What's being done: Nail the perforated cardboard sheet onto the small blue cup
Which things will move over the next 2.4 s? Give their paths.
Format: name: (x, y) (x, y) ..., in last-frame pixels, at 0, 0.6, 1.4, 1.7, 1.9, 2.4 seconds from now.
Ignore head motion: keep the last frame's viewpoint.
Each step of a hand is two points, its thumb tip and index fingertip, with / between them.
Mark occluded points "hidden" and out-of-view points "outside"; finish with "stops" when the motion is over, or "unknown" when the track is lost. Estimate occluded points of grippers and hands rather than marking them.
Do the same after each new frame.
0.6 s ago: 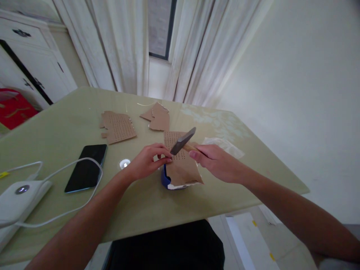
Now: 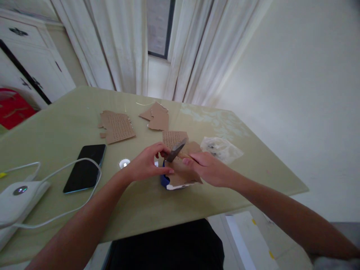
hammer with wooden handle: (187, 157) (186, 157) (243, 118) (224, 120) (216, 116) (213, 118)
left hand: (175, 171)/(172, 158) (175, 172)/(173, 153) (173, 173)/(176, 145) (173, 173)/(168, 139) stops
right hand: (183, 158)/(196, 169) (181, 160)/(190, 170) (294, 79)/(253, 110) (242, 87)/(230, 123) (232, 91)/(219, 122) (209, 104)/(207, 131)

